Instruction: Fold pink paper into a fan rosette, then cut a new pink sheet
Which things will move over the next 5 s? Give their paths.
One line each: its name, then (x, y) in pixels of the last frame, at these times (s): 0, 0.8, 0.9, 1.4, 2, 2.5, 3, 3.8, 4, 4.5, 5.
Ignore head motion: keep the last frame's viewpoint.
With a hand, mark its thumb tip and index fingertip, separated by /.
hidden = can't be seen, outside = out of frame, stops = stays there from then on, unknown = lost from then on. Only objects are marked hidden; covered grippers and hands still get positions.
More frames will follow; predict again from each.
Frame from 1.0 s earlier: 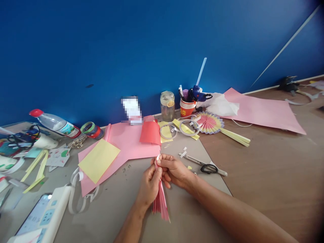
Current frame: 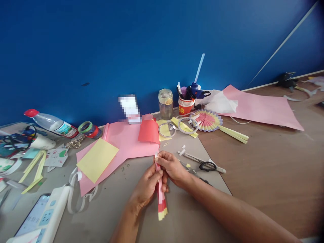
pleated pink paper with red and yellow edges: (161, 189) (161, 188) (161, 188) (161, 187) (164, 186) (163, 186) (164, 183) (166, 177) (166, 176) stops
left hand: (164, 168)/(164, 174) (165, 167)/(165, 173) (166, 167)/(165, 172) (162, 162)/(165, 171) (168, 167)/(167, 174) (163, 162)/(166, 172) (173, 177)/(170, 168) (177, 178)/(172, 175) (176, 177)/(171, 174) (172, 181)/(175, 173) (180, 186)/(177, 174)
right hand: (155, 158)/(156, 161) (155, 157)/(155, 160) (155, 157)/(155, 160) (155, 155)/(154, 161) (156, 156)/(155, 161) (156, 156)/(154, 161) (157, 153)/(158, 160) (161, 149)/(159, 155) (162, 148)/(160, 154) stops

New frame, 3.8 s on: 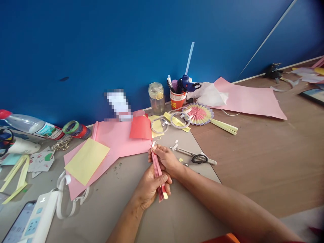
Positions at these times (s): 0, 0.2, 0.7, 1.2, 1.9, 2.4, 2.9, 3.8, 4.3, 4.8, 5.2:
pleated pink paper with red and yellow edges: (158, 174) (158, 173) (160, 173) (161, 173) (160, 173) (159, 172) (155, 172) (149, 155) (142, 153) (134, 163) (135, 163)
left hand: (169, 174)/(165, 171) (168, 174)/(163, 171) (164, 179)/(167, 170) (172, 182)/(169, 170) (156, 163)/(169, 166) (158, 164)/(167, 169) (155, 168)/(158, 170) (149, 163)/(149, 162) (143, 163)/(141, 165) (133, 158)/(133, 160) (135, 159)/(134, 162)
right hand: (152, 147)/(151, 153) (154, 145)/(152, 151) (154, 143)/(152, 150) (154, 143)/(151, 151) (155, 142)/(154, 148) (157, 142)/(156, 147) (160, 141)/(150, 145) (148, 155)/(150, 159) (146, 162)/(145, 155) (151, 155)/(147, 150) (162, 133)/(158, 134)

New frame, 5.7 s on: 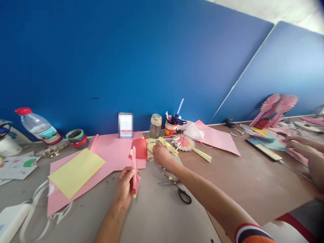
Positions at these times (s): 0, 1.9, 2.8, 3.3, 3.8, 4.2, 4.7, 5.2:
pleated pink paper with red and yellow edges: (135, 173) (117, 173) (133, 187) (134, 169) stops
multicolored spool of thread: (77, 138) hidden (146, 161) (154, 155) (155, 161) (163, 170) (165, 143) (165, 147)
left hand: (136, 168)/(134, 172) (124, 167)/(122, 174) (133, 176)/(133, 180) (130, 177)/(132, 178) unknown

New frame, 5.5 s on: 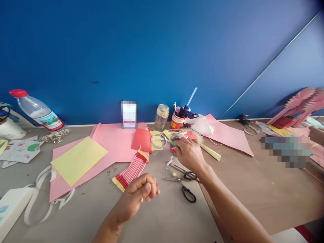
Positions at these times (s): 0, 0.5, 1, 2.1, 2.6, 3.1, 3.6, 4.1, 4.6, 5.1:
black-handled scissors: (181, 180) (181, 180) (181, 180) (181, 180) (181, 180) (182, 185) (198, 181) (177, 188) (174, 176) (167, 161)
left hand: (149, 182)/(150, 196) (147, 173)/(147, 186) (143, 169)/(147, 174) (143, 167)/(147, 171) (145, 169)/(149, 172) (143, 168)/(147, 171) (139, 165)/(143, 167) (136, 163)/(139, 165) (124, 160)/(125, 163) (124, 161)/(125, 164)
right hand: (178, 146)/(178, 148) (180, 147)/(181, 150) (184, 151)/(179, 146) (186, 153)/(181, 142) (194, 180)/(188, 172) (191, 191)/(183, 180) (202, 194)/(190, 184) (188, 198)/(178, 189) (187, 183)/(176, 177) (172, 165)/(163, 164)

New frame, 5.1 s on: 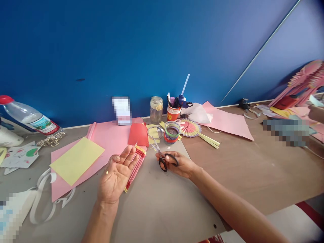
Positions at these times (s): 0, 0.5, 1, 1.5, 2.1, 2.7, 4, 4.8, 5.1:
black-handled scissors: (161, 155) (158, 153) (159, 152) (159, 151) (159, 155) (158, 155) (171, 162) stops
left hand: (117, 158)/(118, 161) (119, 157)/(120, 158) (120, 156)/(121, 157) (120, 155)/(121, 156) (120, 155)/(121, 156) (121, 155)/(122, 156) (131, 166)/(134, 171) (134, 170)/(134, 177) (122, 166)/(122, 172)
right hand: (167, 158)/(159, 157) (161, 159)/(156, 157) (164, 156)/(157, 155) (162, 157)/(157, 154) (166, 158)/(157, 158) (162, 160)/(155, 158) (163, 162)/(153, 152) (132, 180)/(127, 175) (141, 164)/(142, 169)

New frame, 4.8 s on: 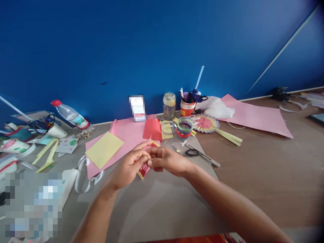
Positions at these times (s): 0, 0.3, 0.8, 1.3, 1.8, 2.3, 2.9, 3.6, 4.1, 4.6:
pleated pink paper with red and yellow edges: (146, 159) (146, 159) (146, 159) (151, 154) (151, 153) (147, 149) (143, 147) (144, 147) (143, 148) (145, 150)
left hand: (148, 157)/(148, 162) (138, 153)/(138, 158) (141, 156)/(139, 153) (148, 160)/(143, 154) (152, 158)/(152, 158) (148, 152)/(154, 149) (147, 150)/(151, 145) (149, 152)/(148, 148) (147, 151)/(147, 148) (150, 153)/(149, 154)
right hand: (146, 164)/(142, 161) (154, 152)/(155, 157) (174, 129)/(174, 134) (171, 134)/(172, 139) (169, 133)/(167, 133) (153, 152)/(150, 153) (149, 152)/(155, 153) stops

